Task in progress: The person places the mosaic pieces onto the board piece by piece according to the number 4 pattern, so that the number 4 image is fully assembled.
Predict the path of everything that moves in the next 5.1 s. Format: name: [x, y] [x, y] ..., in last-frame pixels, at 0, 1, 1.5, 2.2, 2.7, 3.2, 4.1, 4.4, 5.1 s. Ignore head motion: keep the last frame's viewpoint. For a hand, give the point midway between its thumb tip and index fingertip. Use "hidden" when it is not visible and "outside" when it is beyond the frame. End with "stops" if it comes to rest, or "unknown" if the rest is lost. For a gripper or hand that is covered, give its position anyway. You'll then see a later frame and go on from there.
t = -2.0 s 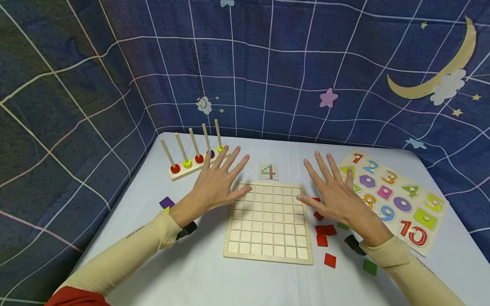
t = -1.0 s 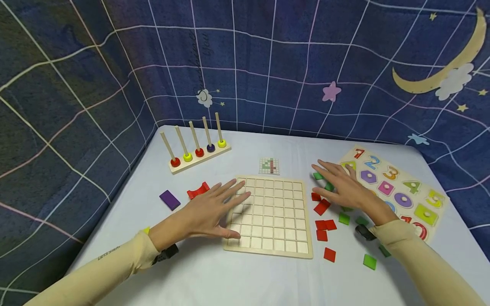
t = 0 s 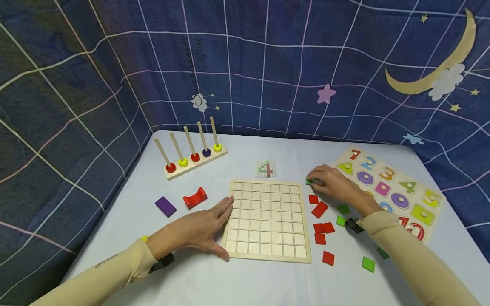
green square mosaic tile: [309, 181] [275, 188] stops
green square mosaic tile: [326, 189] [326, 189] [326, 189] [327, 188] [327, 188] [323, 191] [288, 190] [272, 192] [268, 194]
right hand: [304, 182] [270, 190] [271, 191] [284, 188] [315, 191] [315, 192] [280, 192] [266, 195] [261, 197]

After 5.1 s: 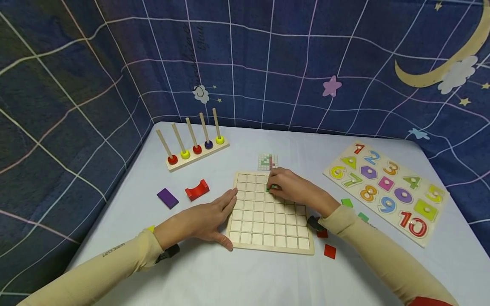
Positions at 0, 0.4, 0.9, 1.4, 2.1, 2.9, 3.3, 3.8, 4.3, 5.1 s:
lime green square mosaic tile: [347, 203] [347, 203] [347, 203] [347, 203] [345, 200] [294, 191] [271, 194] [261, 197] stops
right hand: [264, 191] [266, 191] [292, 190] [329, 198] [332, 206] [285, 194] [262, 197] [253, 200] [254, 200] [287, 202]

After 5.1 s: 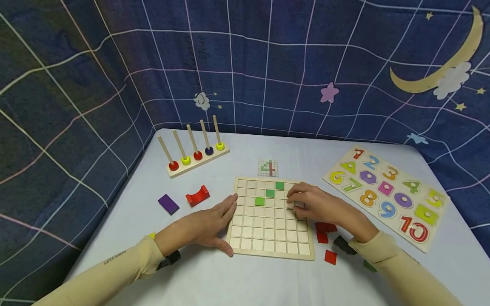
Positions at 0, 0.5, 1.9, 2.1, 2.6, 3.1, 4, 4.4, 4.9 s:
lime green square mosaic tile: [344, 221] [344, 221] [330, 217] [316, 215] [284, 208] [265, 208] [260, 208] stops
wooden grid mosaic board: [270, 216] [270, 216] [270, 216] [270, 216] [279, 215] stops
right hand: [286, 206] [323, 214] [322, 219] [309, 217] [279, 211] [260, 211] [259, 211] [271, 208] [297, 208]

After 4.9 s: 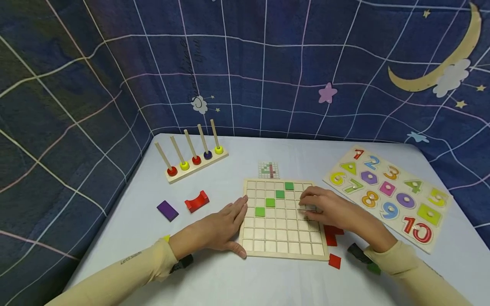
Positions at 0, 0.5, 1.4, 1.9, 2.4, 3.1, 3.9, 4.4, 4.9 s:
green square mosaic tile: [365, 226] [365, 226] [362, 224] [349, 217] [311, 212] [266, 221] [260, 223] stops
right hand: [297, 211] [334, 217] [351, 230] [338, 223] [305, 218] [264, 225] [255, 226] [262, 221] [292, 212]

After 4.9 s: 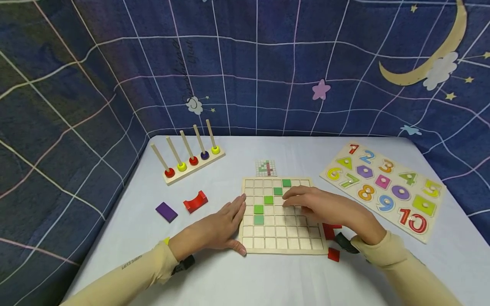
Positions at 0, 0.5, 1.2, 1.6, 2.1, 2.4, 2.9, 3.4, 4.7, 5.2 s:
lime green square mosaic tile: [372, 258] [372, 258] [372, 258] [372, 258] [372, 258] [372, 255] [373, 254] [364, 242] [273, 218] [270, 218]
right hand: [289, 209] [312, 211] [358, 231] [367, 251] [366, 254] [356, 257] [361, 258] [353, 248] [267, 220] [267, 224]

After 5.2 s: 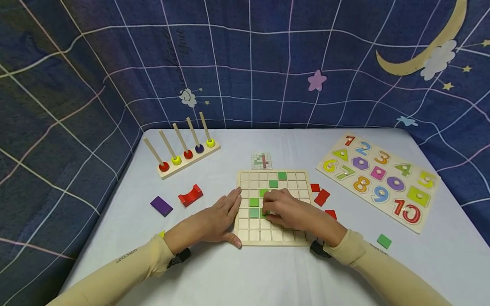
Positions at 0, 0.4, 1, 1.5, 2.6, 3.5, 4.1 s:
green square mosaic tile: [384, 241] [384, 241] [384, 241] hidden [383, 238] [334, 219] [287, 213]
right hand: [262, 218] [261, 218] [283, 219] [305, 222] [373, 241] [328, 224] [284, 216]

